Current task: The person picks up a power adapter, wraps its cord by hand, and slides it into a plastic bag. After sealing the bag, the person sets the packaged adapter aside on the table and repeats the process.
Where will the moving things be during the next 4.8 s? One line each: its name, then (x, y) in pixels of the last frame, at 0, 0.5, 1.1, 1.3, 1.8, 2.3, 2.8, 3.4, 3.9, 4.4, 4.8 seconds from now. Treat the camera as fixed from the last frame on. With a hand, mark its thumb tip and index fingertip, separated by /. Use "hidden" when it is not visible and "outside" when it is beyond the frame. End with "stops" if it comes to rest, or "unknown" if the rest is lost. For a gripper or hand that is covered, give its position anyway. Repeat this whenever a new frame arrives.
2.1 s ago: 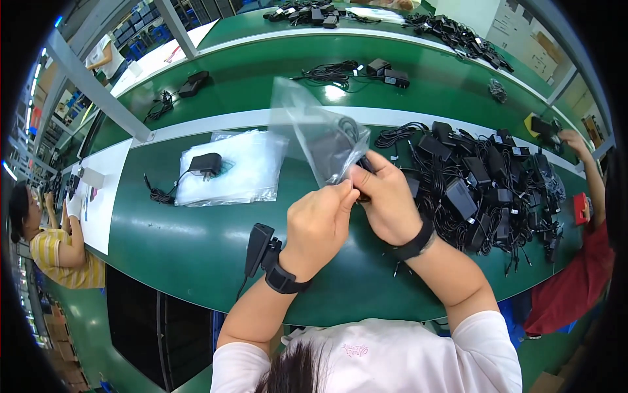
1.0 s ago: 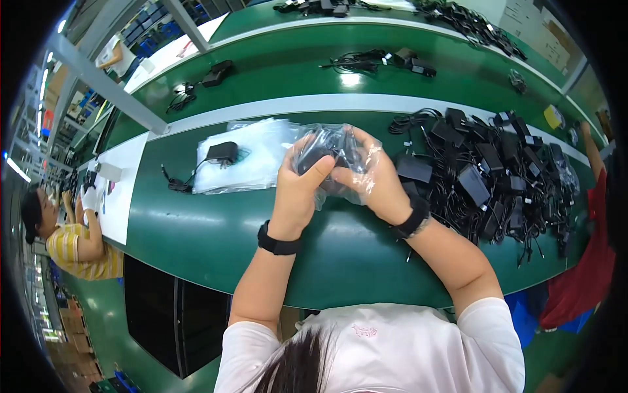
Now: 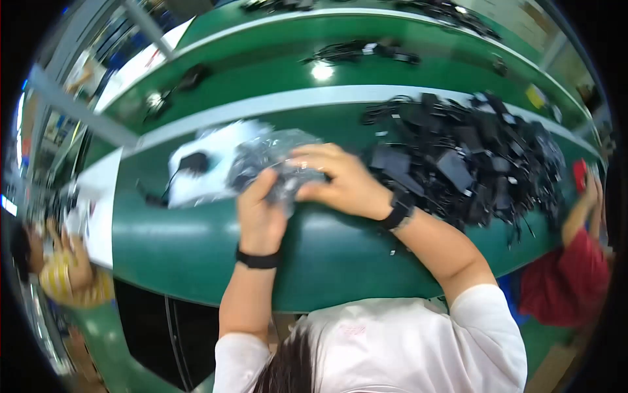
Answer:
black power adapter with cord: (267, 169) (262, 174) (314, 190) (315, 194) (315, 184) (284, 143) (323, 57) stops
clear plastic bag: (275, 165) (296, 155) (313, 164) (312, 166) (322, 172) (287, 141) (323, 57) stops
black power adapter with cord: (387, 47) (387, 47) (387, 47) (387, 47) (387, 47) (387, 47) (404, 49) (414, 51) (469, 146) (522, 157) (332, 185)
black power adapter with cord: (406, 56) (406, 56) (406, 56) (406, 56) (406, 56) (406, 56) (406, 56) (407, 47) (521, 125) (573, 177) hidden
left hand: (268, 172)/(268, 156) (263, 175)/(263, 158) (293, 175)/(297, 170) (266, 177)/(280, 194) (283, 166)/(293, 165) (226, 170)/(213, 160) (230, 176)/(215, 163) (249, 177)/(239, 164) (267, 174)/(258, 160) (288, 164)/(287, 156) (291, 190)/(380, 159)
right hand: (306, 178)/(299, 156) (323, 159)/(310, 132) (310, 165)/(314, 165) (310, 154)/(291, 183) (315, 160)/(302, 164) (280, 113)/(269, 110) (327, 43)/(319, 28) (425, 31)/(425, 36) (509, 109)/(497, 104) (576, 120)/(568, 116) (391, 210)/(362, 197)

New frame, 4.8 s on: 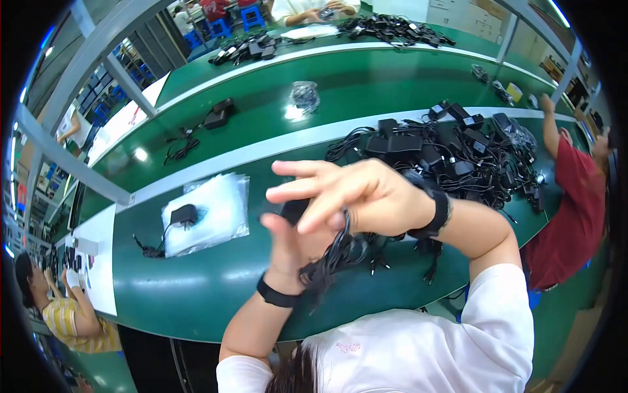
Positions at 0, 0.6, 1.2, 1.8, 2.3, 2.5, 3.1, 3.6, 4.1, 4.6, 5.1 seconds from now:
black power adapter with cord: (299, 211) (161, 205) (239, 210) (227, 218) (259, 214) (221, 219) (230, 224) (248, 211) (324, 111) (294, 141) (303, 149)
clear plastic bag: hidden hidden hidden hidden hidden hidden hidden hidden (216, 206) (221, 223) (270, 197)
left hand: (265, 217)/(337, 185) (161, 199)/(154, 177) (254, 212)/(237, 191) (247, 215)/(228, 204) (264, 225)/(233, 201) (235, 217)/(211, 206) (254, 219)/(235, 207) (247, 216)/(240, 190) (227, 198)/(221, 205) (230, 196)/(222, 207) (284, 214)/(261, 228)
right hand: (339, 221)/(314, 214) (277, 205)/(266, 186) (266, 197)/(253, 175) (267, 223)/(242, 189) (274, 228)/(253, 189) (263, 229)/(238, 187) (264, 204)/(255, 208) (257, 224)/(255, 189) (320, 131)/(308, 113) (299, 136)/(285, 141) (295, 156)/(292, 157)

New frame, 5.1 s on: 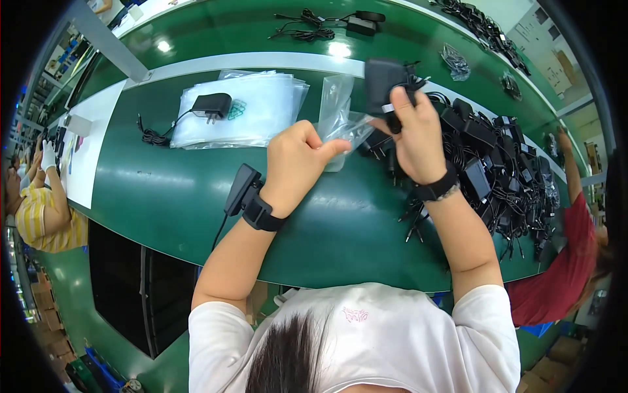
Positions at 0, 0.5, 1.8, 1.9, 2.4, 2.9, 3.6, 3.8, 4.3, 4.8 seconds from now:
black power adapter with cord: (389, 86) (331, 151) (288, 122) (290, 120) (318, 118) (320, 101) (287, 125) (295, 131) (272, 120) (288, 127)
clear plastic bag: (339, 120) (310, 107) (277, 125) (283, 117) (323, 114) (333, 102) (313, 128) (317, 135) (299, 111) (325, 104)
left hand: (347, 145)/(313, 153) (319, 113)/(311, 129) (362, 119)/(347, 115) (371, 118)/(356, 110) (304, 92)/(291, 82) (315, 119)/(316, 98) (299, 120)/(299, 104) (308, 130)/(305, 105) (275, 112)/(266, 91) (286, 121)/(284, 89)
right hand: (396, 90)/(384, 88) (342, 170)/(341, 140) (308, 134)/(303, 107) (309, 131)/(307, 90) (314, 129)/(319, 85) (334, 108)/(333, 83) (313, 135)/(319, 101) (313, 144)/(316, 110) (380, 78)/(392, 41) (394, 72)/(385, 62)

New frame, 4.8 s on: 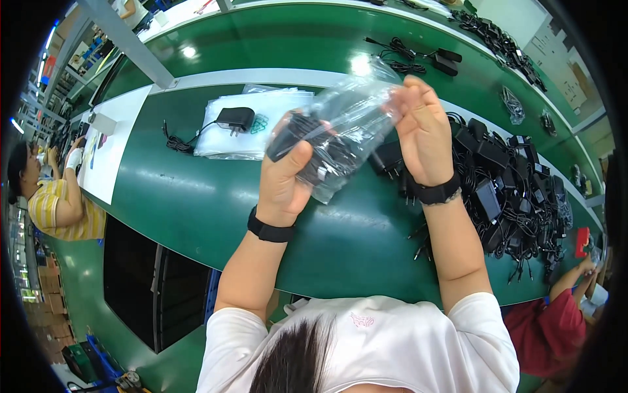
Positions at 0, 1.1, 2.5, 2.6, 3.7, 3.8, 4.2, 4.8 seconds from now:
black power adapter with cord: (306, 145) (342, 151) (413, 49) stops
clear plastic bag: (339, 128) (341, 129) (412, 46) stops
black power adapter with cord: (449, 55) (449, 55) (449, 55) (449, 55) (490, 42) (492, 43) outside (307, 127)
black power adapter with cord: (444, 66) (444, 66) (444, 66) (444, 66) (489, 71) (485, 75) (488, 91) (488, 91)
left hand: (303, 141)/(304, 110) (318, 145)/(326, 136) (264, 131)/(264, 126) (266, 131)/(266, 125) (284, 137)/(283, 134) (282, 138)/(281, 136) (292, 141)/(291, 139) (279, 100)/(297, 97)
right hand: (407, 96)/(398, 85) (347, 136)/(335, 137) (423, 35)/(431, 34) (430, 43)/(438, 44) (503, 45)/(499, 43) (498, 36)/(495, 33) outside (401, 216)/(363, 146)

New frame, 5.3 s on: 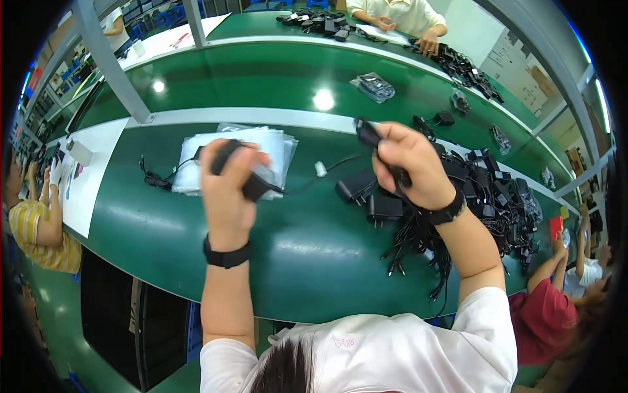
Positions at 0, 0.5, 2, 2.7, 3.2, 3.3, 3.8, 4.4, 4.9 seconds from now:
black power adapter with cord: (240, 169) (285, 170) (277, 174) (292, 186) (303, 173) (327, 149) (397, 111) (362, 122) (333, 136)
clear plastic bag: hidden hidden hidden hidden hidden hidden (255, 155) (266, 185) (310, 180)
left hand: (245, 152)/(235, 143) (311, 168)/(289, 156) (313, 175)/(277, 154) (324, 193)/(291, 167) (287, 161)/(275, 147) (267, 143)/(260, 131) (267, 163)/(256, 165) (283, 154)/(259, 168) (306, 170)/(283, 183)
right hand: (375, 155)/(361, 141) (324, 169)/(326, 141) (315, 193)/(301, 144) (325, 157)/(308, 158) (307, 190)/(317, 147) (334, 161)/(339, 128) (400, 117)/(394, 98) (377, 122)/(357, 123) (344, 140)/(340, 127)

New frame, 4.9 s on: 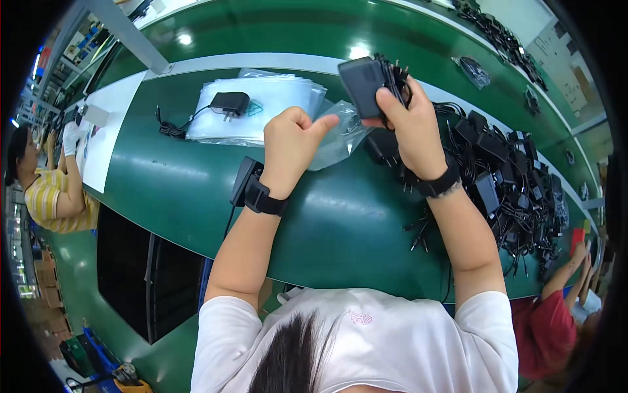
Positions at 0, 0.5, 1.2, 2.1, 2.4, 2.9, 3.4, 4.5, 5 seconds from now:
black power adapter with cord: (369, 86) (347, 151) (326, 113) (299, 116) (308, 99) (302, 116) (309, 127) (287, 124) (320, 140)
clear plastic bag: (339, 135) (313, 95) (314, 108) (315, 117) (330, 114) (329, 127) (334, 135) (322, 91) (317, 129)
left hand: (335, 123)/(307, 135) (347, 119)/(337, 129) (359, 126)/(343, 134) (274, 84)/(262, 82) (308, 113)/(294, 97) (309, 113)/(309, 92) (319, 125)/(322, 105) (290, 124)/(279, 90) (329, 126)/(322, 106)
right hand: (381, 93)/(378, 78) (345, 157)/(342, 135) (335, 126)/(332, 93) (317, 131)/(309, 90) (324, 113)/(331, 82) (323, 126)/(319, 98) (331, 125)/(324, 100) (358, 94)/(324, 88) (336, 126)/(334, 112)

